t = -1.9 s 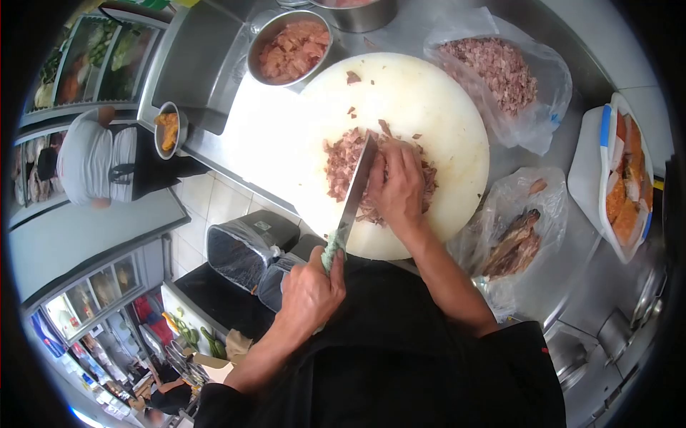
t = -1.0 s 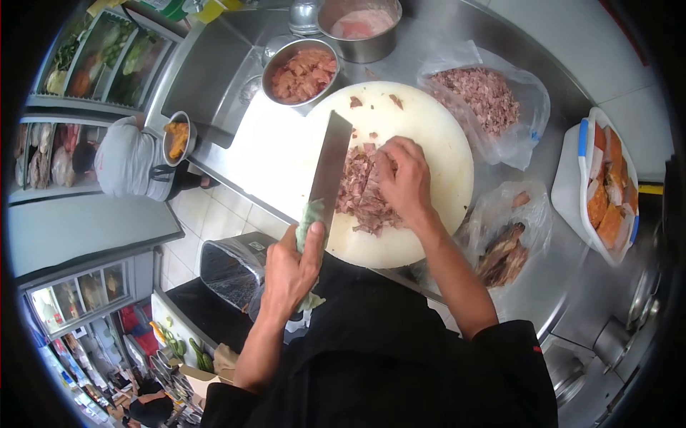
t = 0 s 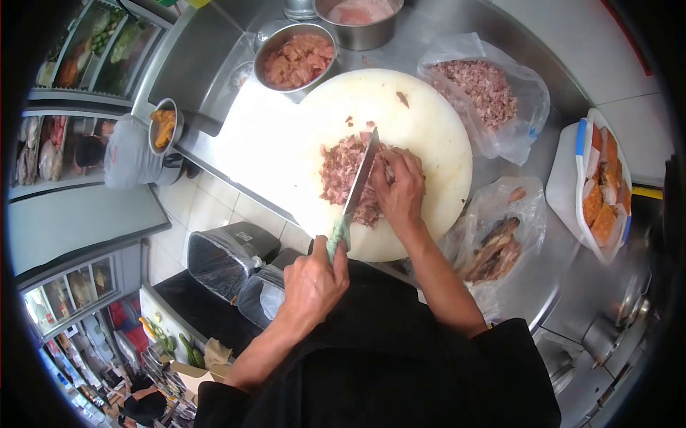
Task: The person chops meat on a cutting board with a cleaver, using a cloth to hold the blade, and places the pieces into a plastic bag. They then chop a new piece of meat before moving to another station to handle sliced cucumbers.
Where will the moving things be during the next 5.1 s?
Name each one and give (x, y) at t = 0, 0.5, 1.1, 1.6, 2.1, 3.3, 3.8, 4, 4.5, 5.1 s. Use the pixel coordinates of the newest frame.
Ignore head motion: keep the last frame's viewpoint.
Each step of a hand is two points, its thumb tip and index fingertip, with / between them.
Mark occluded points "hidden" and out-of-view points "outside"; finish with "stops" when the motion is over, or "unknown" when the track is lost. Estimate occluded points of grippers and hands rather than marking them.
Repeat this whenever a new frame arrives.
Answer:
steel cleaver: (359, 182) (378, 138) (367, 161) (366, 175) (392, 106) (371, 177) (370, 180) (388, 131) (381, 158) (403, 125)
green cloth: (338, 235) (358, 189) (345, 219) (345, 232) (373, 150) (347, 236) (348, 233) (368, 180) (356, 216) (383, 169)
pile of chopped meat: (362, 179) (361, 171) (362, 179) (362, 175) (371, 181) (358, 177) (359, 172) (361, 165) (361, 171) (361, 164)
left hand: (341, 244)/(326, 249) (366, 190)/(351, 190) (347, 223)/(333, 231) (350, 237)/(335, 240) (373, 148)/(361, 155) (349, 239)/(332, 251) (352, 237)/(336, 237) (375, 183)/(361, 186) (358, 220)/(345, 228) (388, 176)/(372, 175)
right hand: (381, 160)/(383, 149) (381, 161)/(383, 152) (386, 164)/(388, 157) (384, 163)/(387, 158) (386, 167)/(388, 156) (388, 167)/(394, 155) (388, 166)/(391, 158) (389, 168)/(391, 158) (393, 168)/(396, 158) (395, 173)/(397, 162)

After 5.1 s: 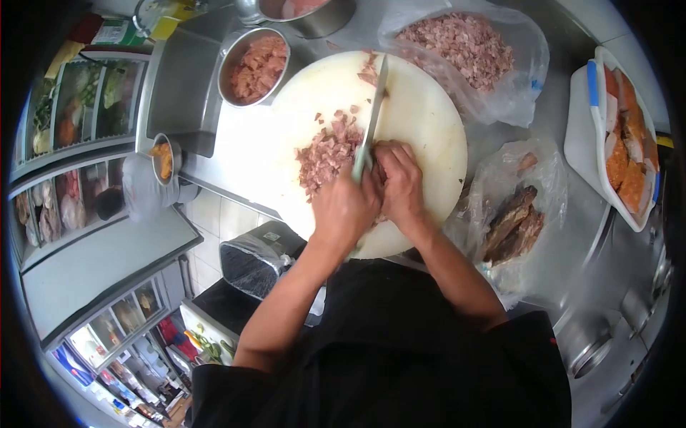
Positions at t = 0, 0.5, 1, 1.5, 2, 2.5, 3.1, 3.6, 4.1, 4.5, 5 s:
steel cleaver: (375, 109) (321, 157) (338, 181) (354, 192) (367, 103) (359, 167) (361, 168) (362, 152) (362, 105) (362, 162) (364, 153)
green cloth: (362, 163) (313, 220) (327, 243) (336, 253) (355, 158) (347, 225) (351, 226) (347, 210) (348, 158) (353, 222) (351, 212)
pile of chopped meat: (337, 163) (356, 180) (344, 176) (340, 172) (338, 159) (340, 165) (341, 167) (342, 165) (354, 165) (340, 162) (339, 164)
left hand: (367, 169)/(354, 170) (316, 224)/(314, 231) (329, 245)/(321, 253) (340, 258)/(329, 261) (362, 160)/(353, 172) (351, 232)/(340, 245) (356, 231)/(343, 245) (354, 213)/(337, 233) (360, 154)/(343, 176) (358, 227)/(351, 236) (356, 219)/(345, 234)
right hand: (376, 164)/(375, 152) (362, 129)/(364, 120) (379, 161)/(379, 152) (379, 164)/(381, 152) (379, 168)/(375, 158) (380, 164)/(379, 156) (382, 168)/(382, 160) (386, 174)/(383, 167) (385, 180)/(383, 172) (381, 179)/(381, 176) (385, 184)/(383, 175)

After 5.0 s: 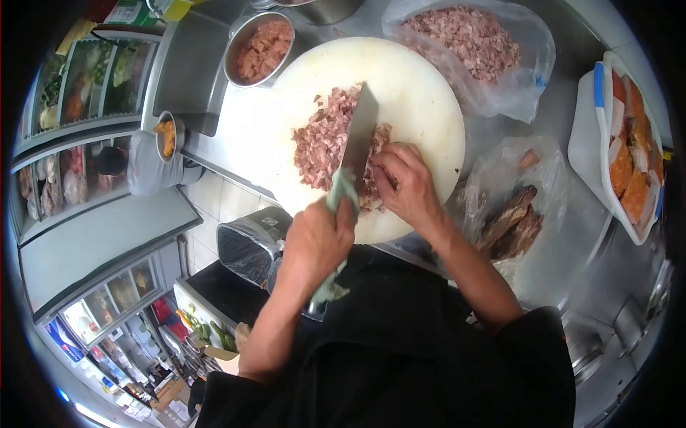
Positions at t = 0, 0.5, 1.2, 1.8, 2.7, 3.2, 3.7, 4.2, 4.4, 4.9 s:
steel cleaver: (359, 135) (363, 117) (353, 97) (374, 141) (380, 120) (382, 101) (388, 91) (383, 132) (382, 158) (387, 106)
green cloth: (342, 193) (349, 172) (339, 165) (358, 199) (365, 175) (366, 152) (374, 139) (363, 183) (366, 214) (371, 155)
pile of chopped meat: (334, 146) (333, 143) (355, 154) (340, 143) (343, 144) (347, 145) (344, 145) (342, 146) (346, 147) (344, 140)
left hand: (346, 199)/(335, 215) (354, 177)/(339, 200) (342, 163)/(340, 182) (366, 198)/(356, 209) (372, 178)/(354, 198) (375, 152)/(358, 178) (381, 142)/(363, 163) (370, 186)/(349, 211) (372, 221)/(360, 232) (377, 160)/(358, 185)
right hand: (379, 168)/(378, 159) (380, 169)/(379, 160) (388, 135)/(386, 123) (389, 169)/(385, 155) (400, 169)/(397, 155) (407, 165)/(402, 159) (406, 179)/(402, 167) (392, 192)/(395, 174) (400, 189)/(402, 170) (414, 187)/(405, 174)

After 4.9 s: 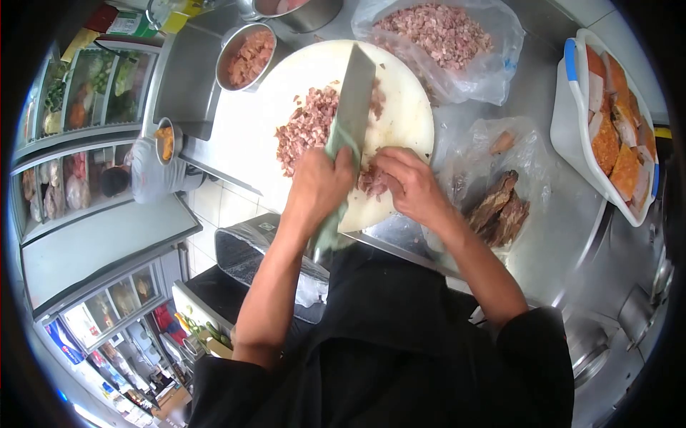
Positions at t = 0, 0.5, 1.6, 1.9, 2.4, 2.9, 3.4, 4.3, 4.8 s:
steel cleaver: (355, 98) (360, 110) (362, 130) (351, 92) (271, 140) (302, 153) (269, 218) (314, 225) (421, 66)
green cloth: (342, 144) (351, 164) (353, 188) (347, 144) (269, 202) (279, 228) (239, 269) (278, 250) (372, 110)
pile of chopped meat: (318, 133) (317, 136) (317, 139) (312, 134) (338, 138) (340, 153) (333, 138) (313, 138) (305, 118)
left hand: (347, 147)/(333, 173) (357, 166)/(349, 183) (362, 185)/(354, 203) (350, 144)/(342, 158) (267, 194)/(274, 202) (282, 204)/(291, 213) (249, 246)/(252, 258) (298, 230)/(298, 243) (403, 69)/(404, 85)
right hand: (387, 174)/(377, 161) (380, 177)/(373, 169) (382, 181)/(378, 175) (384, 175)/(372, 176) (360, 84)/(363, 59) (332, 113)/(333, 112) (340, 152)/(353, 109) (315, 173)/(324, 140) (416, 19)/outside

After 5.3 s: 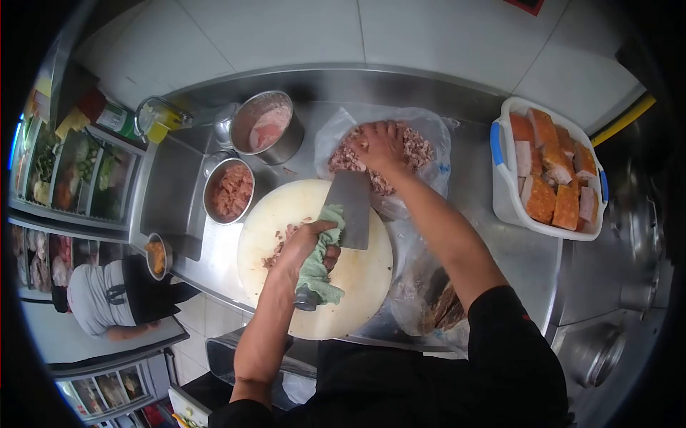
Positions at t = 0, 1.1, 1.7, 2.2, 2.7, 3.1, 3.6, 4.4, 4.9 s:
steel cleaver: (349, 207) (280, 264) (267, 348) (299, 331) (318, 311) (374, 213) (361, 217) (253, 268) (250, 263)
green cloth: (322, 257) (274, 297) (244, 383) (277, 357) (289, 338) (344, 247) (324, 266) (249, 300) (241, 292)
pile of chopped meat: (286, 248) (299, 276) (296, 280) (294, 280) (299, 270) (285, 271) (285, 271) (285, 271) (282, 290)
left hand: (334, 219)/(337, 224) (269, 307)/(261, 302) (253, 370)/(256, 377) (288, 340)/(294, 344) (303, 323)/(305, 335) (361, 215)/(364, 228) (340, 240)/(347, 249) (249, 313)/(242, 309) (238, 302)/(232, 298)
right hand: (354, 142)/(365, 120) (295, 257)/(290, 239) (295, 304)/(289, 262) (292, 297)/(290, 276) (308, 277)/(304, 249) (366, 165)/(371, 141) (368, 159)/(373, 129) (315, 212)/(315, 210) (287, 284)/(284, 271)

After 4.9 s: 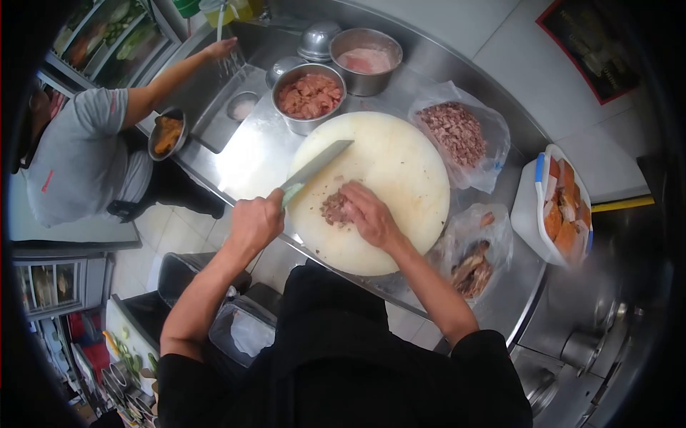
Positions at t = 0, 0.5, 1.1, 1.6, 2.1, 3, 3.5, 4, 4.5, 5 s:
steel cleaver: (317, 167) (326, 202) (315, 229) (368, 213) (454, 151) (294, 203) (319, 214) (333, 219) (323, 218) (307, 221)
green cloth: (289, 195) (296, 228) (290, 281) (337, 264) (424, 188) (275, 261) (294, 270) (303, 272) (297, 274) (292, 283)
pile of chopped meat: (339, 208) (349, 212) (343, 212) (382, 192) (458, 123) (454, 131) stops
slab of browned meat: (469, 266) (469, 266) (469, 266) (469, 266) (469, 266) (469, 266) (469, 266) (469, 266) (486, 271) (403, 212)
crumpled clear plastic bag: (471, 251) (471, 251) (471, 251) (471, 251) (471, 251) (471, 251) (471, 251) (470, 250) (487, 258) (487, 258)
left hand: (278, 206)/(274, 198) (279, 235)/(277, 229) (304, 261)/(304, 277) (358, 246)/(355, 257) (445, 170)/(439, 180) (284, 250)/(279, 254) (306, 257)/(304, 262) (316, 261)/(314, 263) (311, 262)/(310, 266) (299, 266)/(300, 270)
right hand: (348, 203)/(345, 190) (366, 227)/(386, 181) (318, 216)/(347, 186) (372, 181)/(383, 169) (467, 110)/(472, 107) (369, 239)/(366, 231) (474, 167)/(474, 151) (452, 224)/(457, 228) (503, 244)/(493, 248) (408, 243)/(410, 217)

